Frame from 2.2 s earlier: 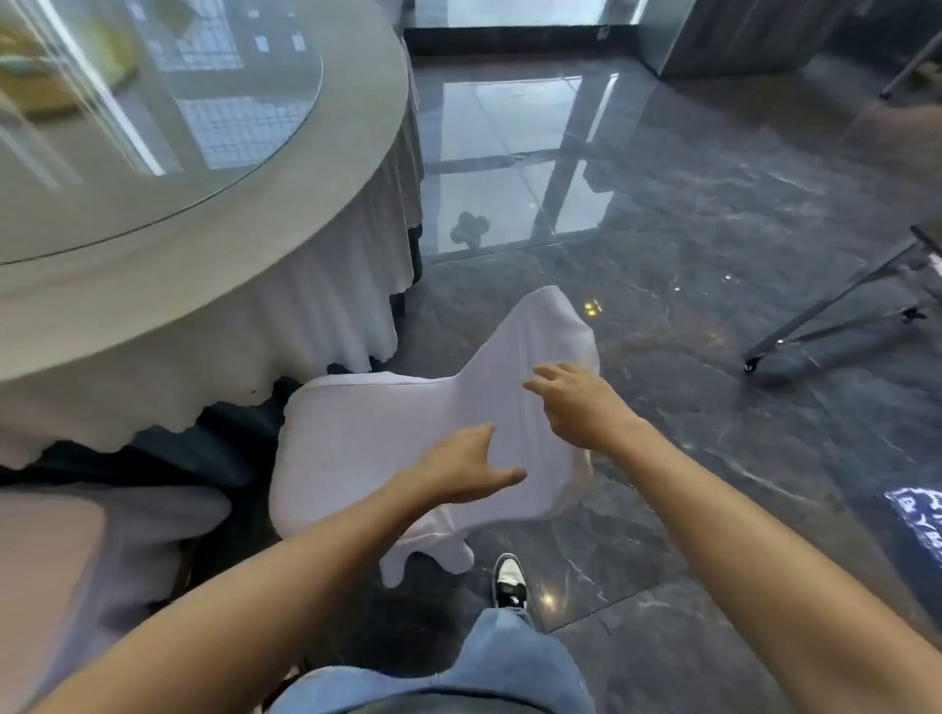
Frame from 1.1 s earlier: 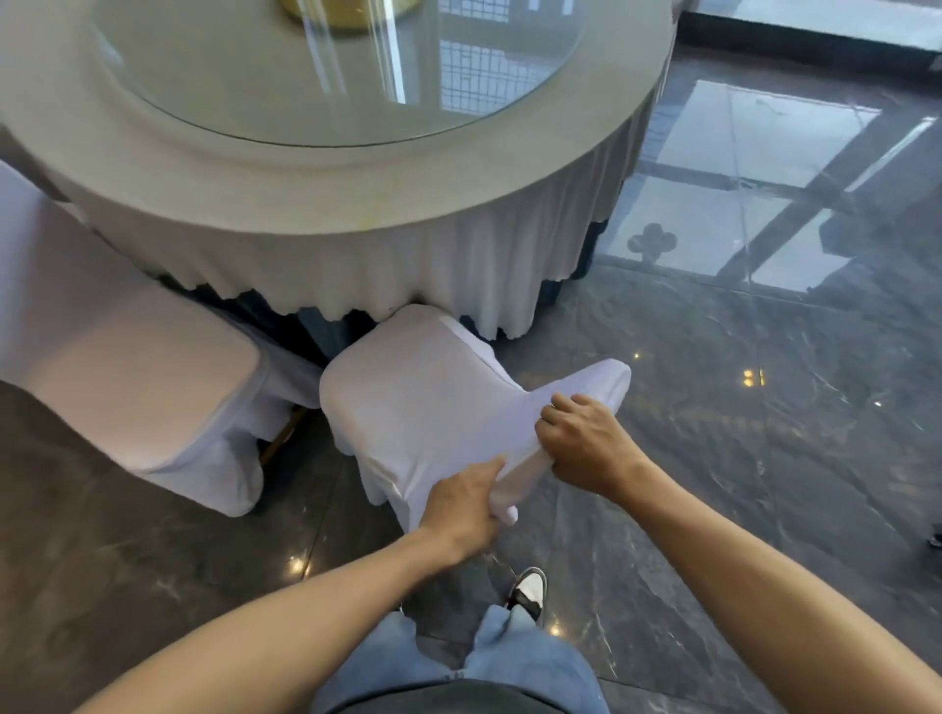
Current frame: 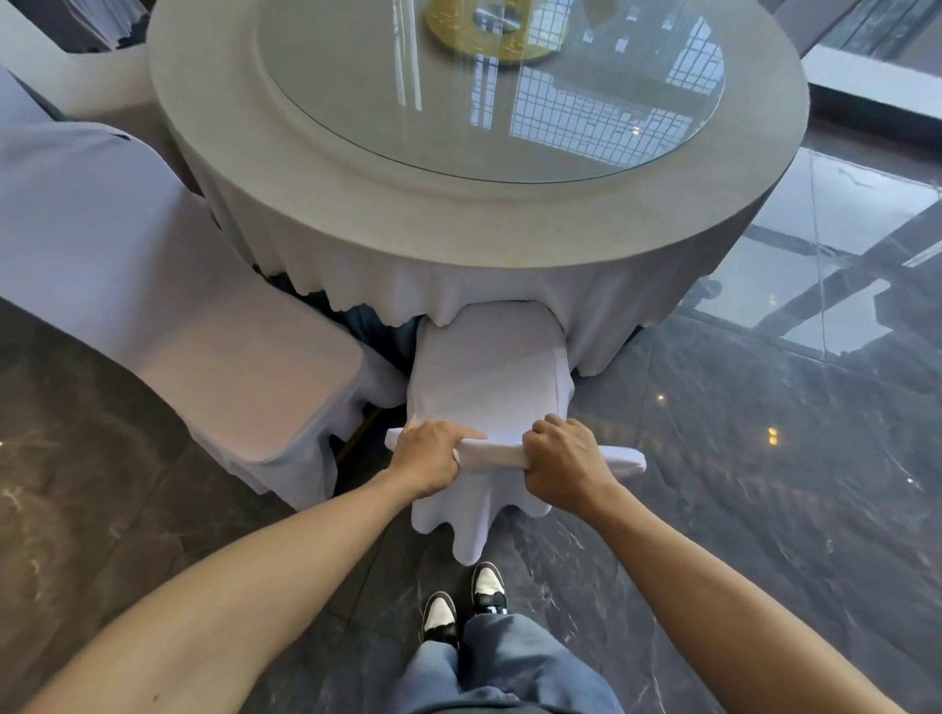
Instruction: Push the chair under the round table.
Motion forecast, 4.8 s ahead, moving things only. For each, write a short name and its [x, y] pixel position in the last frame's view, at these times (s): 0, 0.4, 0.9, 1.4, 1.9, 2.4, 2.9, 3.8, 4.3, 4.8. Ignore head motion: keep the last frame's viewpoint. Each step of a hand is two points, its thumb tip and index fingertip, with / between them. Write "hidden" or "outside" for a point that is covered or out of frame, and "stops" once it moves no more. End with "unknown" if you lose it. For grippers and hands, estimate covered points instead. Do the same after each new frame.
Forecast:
white covered banquet chair: [493, 412] [498, 385] [493, 375] [494, 386] stops
white covered banquet chair: [191, 331] [191, 331] [191, 331] [191, 331] [191, 331] [191, 331] [199, 313] [189, 355] [206, 371] [225, 348]
left hand: [452, 450]/[489, 441] [459, 418]/[487, 402] [420, 417]/[441, 388] [184, 346]/[209, 309] outside outside outside/[1, 142] outside outside outside
right hand: [549, 476]/[546, 472] [536, 427]/[529, 426] [478, 427]/[483, 413] [256, 357]/[279, 346] [2, 234]/[50, 181] outside/[15, 160] outside outside outside [15, 398]/[36, 361]

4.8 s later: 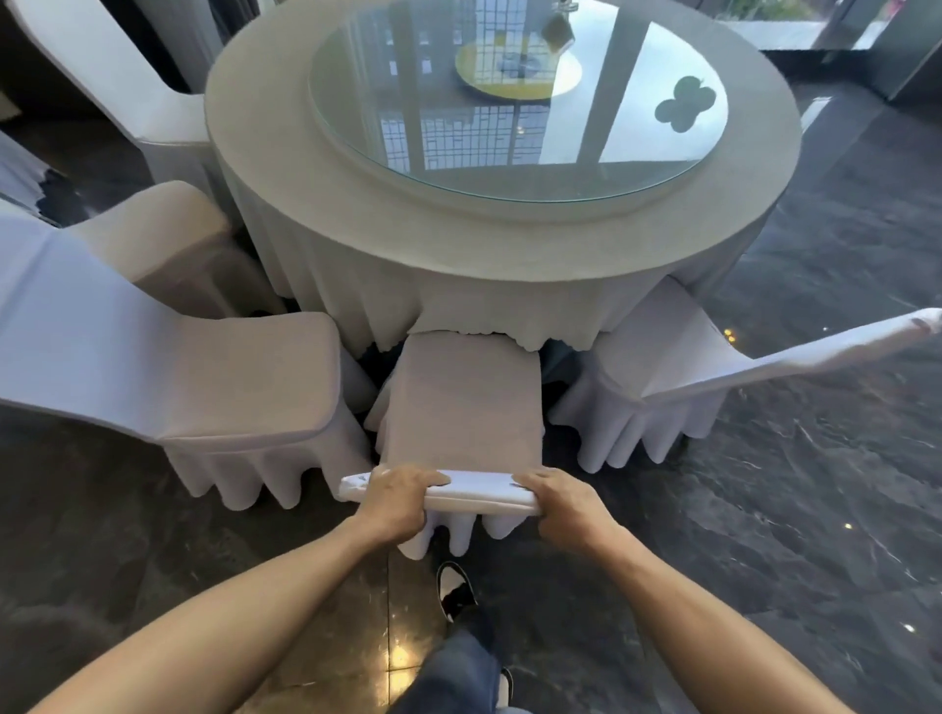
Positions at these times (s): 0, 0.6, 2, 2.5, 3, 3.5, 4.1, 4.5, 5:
white covered banquet chair: [459, 434] [475, 391] [491, 383] [494, 389] [456, 393] stops
white covered banquet chair: [177, 375] [177, 375] [177, 375] [177, 375] [177, 375] [177, 375] [177, 375] [111, 342] [137, 349]
left hand: [419, 504]/[446, 472] [472, 395]/[486, 378] [511, 391]/[519, 382] [492, 389]/[482, 370] [243, 323]/[237, 271] [86, 256]/[68, 191] outside outside outside
right hand: [546, 516]/[516, 481] [571, 396]/[548, 389] [583, 381]/[570, 377] [557, 372]/[547, 367] [309, 297]/[320, 273] [130, 231]/[162, 185] outside/[46, 233] outside outside

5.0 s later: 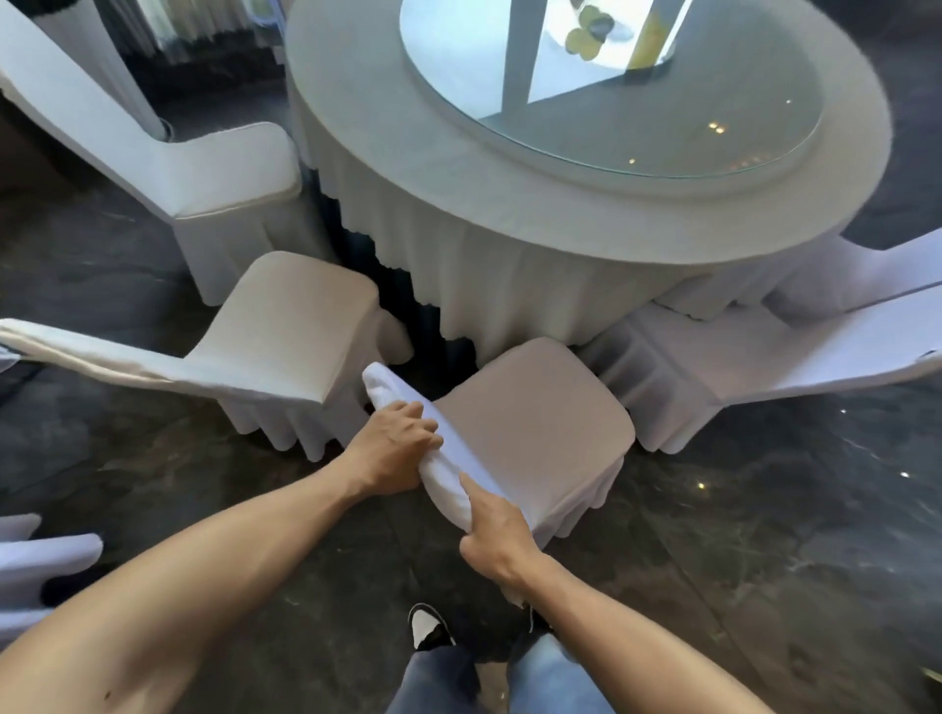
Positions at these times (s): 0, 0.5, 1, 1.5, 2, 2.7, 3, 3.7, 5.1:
white covered banquet chair: [500, 449] [515, 410] [550, 388] [590, 384] [580, 382] [564, 387] stops
white covered banquet chair: [258, 353] [258, 353] [258, 353] [258, 353] [258, 353] [258, 353] [258, 353] [259, 358] [276, 241]
left hand: [415, 466]/[417, 463] [513, 469]/[505, 455] [613, 424]/[607, 414] [727, 408]/[718, 398] [716, 404]/[689, 385] [326, 350]/[324, 289] [198, 365]/[186, 283] [57, 359]/[87, 347] [86, 140]/[102, 150]
right hand: [478, 536]/[465, 467] [582, 488]/[550, 445] [702, 418]/[670, 396] [789, 396]/[768, 378] [806, 378]/[767, 376] [411, 311]/[414, 260] [225, 326]/[243, 253] [122, 383]/[120, 352] [109, 171]/[114, 169]

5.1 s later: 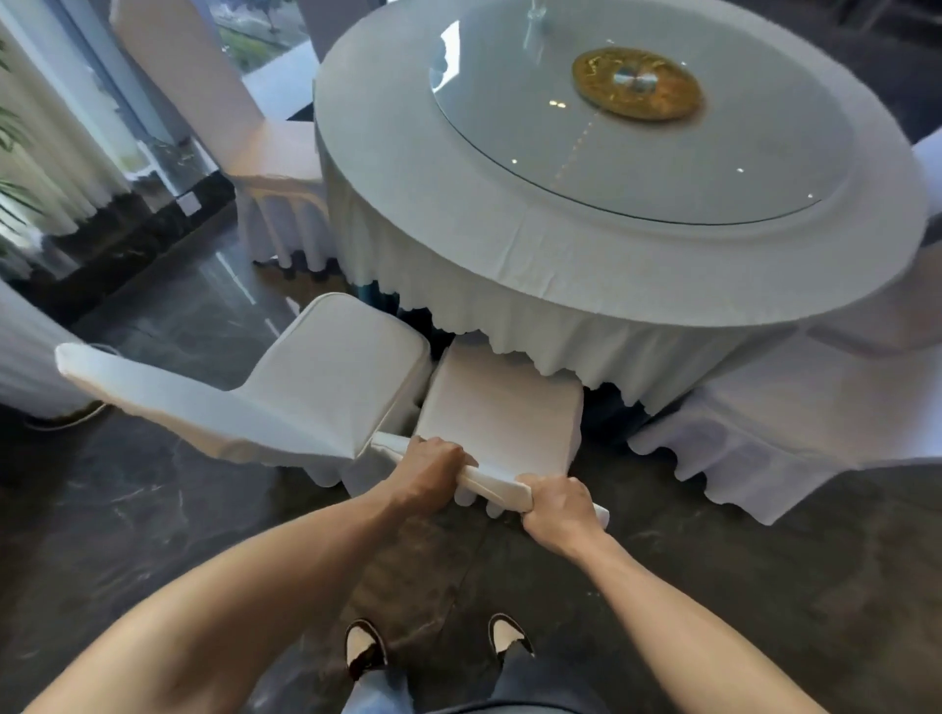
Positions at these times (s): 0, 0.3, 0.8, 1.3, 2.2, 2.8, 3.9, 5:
white covered banquet chair: [497, 434] [486, 434] [482, 437] [469, 433] [469, 433] [469, 433] [474, 431] [455, 396]
white covered banquet chair: [302, 397] [302, 397] [302, 397] [302, 397] [312, 368] [331, 345] [335, 347] [353, 348]
left hand: [447, 486]/[463, 484] [420, 481]/[440, 475] [391, 467]/[411, 444] [138, 415]/[184, 386] [113, 322]/[135, 331] [171, 307]/[183, 308] [264, 353]/[283, 354] [134, 227]/[154, 220]
right hand: [527, 510]/[515, 501] [498, 510]/[490, 501] [420, 485]/[439, 459] [174, 469]/[211, 425] [220, 386]/[212, 382] [251, 356]/[250, 342] [398, 449]/[403, 439] [207, 243]/[234, 238]

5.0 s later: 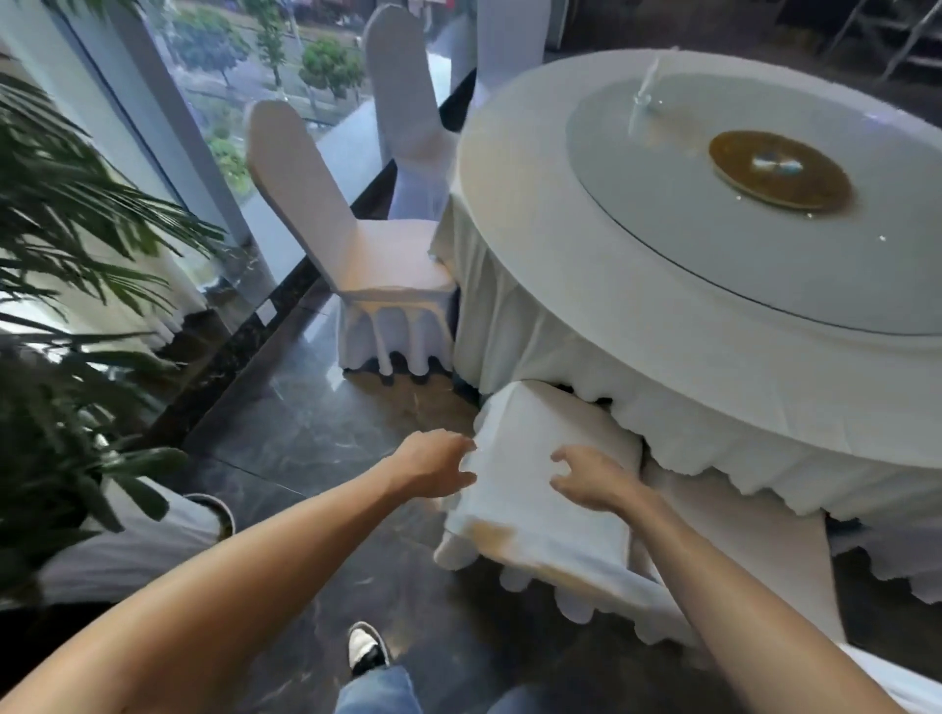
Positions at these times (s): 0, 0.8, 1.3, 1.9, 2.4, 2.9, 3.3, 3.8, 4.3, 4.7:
white covered banquet chair: [368, 258] [368, 258] [368, 258] [370, 257] [390, 253] [429, 242] [437, 238] [434, 232] stops
left hand: [469, 467]/[466, 443] [319, 201]/[315, 177] [273, 137]/[286, 114] [263, 123]/[282, 113] [292, 122]/[304, 117] [355, 104]/[363, 103] [385, 100]/[393, 104] [393, 87]/[402, 94] [409, 63]/[424, 71] [418, 36]/[435, 43]
right hand: [548, 471]/[550, 447] [345, 212]/[364, 196] [316, 146]/[334, 139] [239, 144]/[275, 150] [276, 138]/[288, 135] [340, 128]/[347, 126] [369, 122]/[376, 120] [377, 104]/[388, 107] [401, 74]/[403, 79] [417, 40]/[433, 52]

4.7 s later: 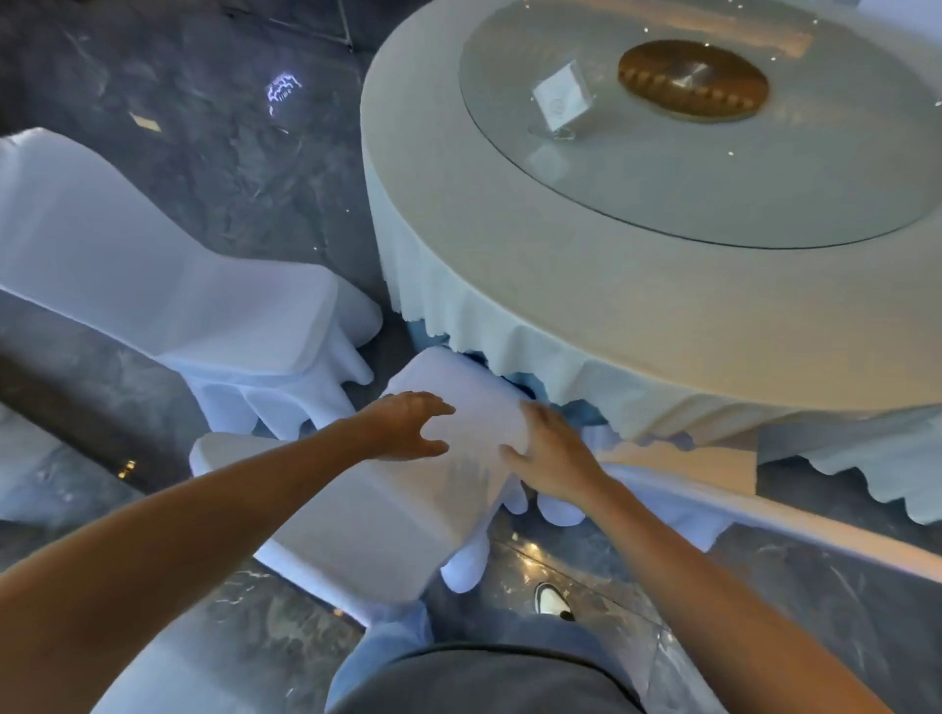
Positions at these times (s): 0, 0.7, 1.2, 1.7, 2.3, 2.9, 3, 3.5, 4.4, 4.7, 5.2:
white covered banquet chair: [405, 493] [408, 478] [448, 447] [480, 418] [494, 417] [471, 416] stops
white covered banquet chair: [199, 302] [199, 302] [199, 302] [199, 302] [199, 302] [199, 302] [199, 302] [199, 302] [208, 302] [204, 300] [235, 303]
left hand: [447, 446]/[452, 406] [245, 542]/[309, 489] [328, 459]/[369, 453] [410, 399]/[444, 403] [413, 391]/[442, 379] [243, 286]/[262, 276] [205, 264]/[224, 253] [114, 168]/[128, 138] [6, 158]/[25, 169] outside/[19, 166] [30, 169]/[53, 181]
right hand: [501, 447]/[521, 413] [322, 599]/[321, 533] [417, 508]/[406, 476] [502, 447]/[489, 426] [494, 432]/[484, 418] [317, 301]/[336, 307] [278, 283]/[301, 289] [171, 180]/[201, 172] [25, 169]/[86, 179] outside/[2, 197] outside/[27, 204]

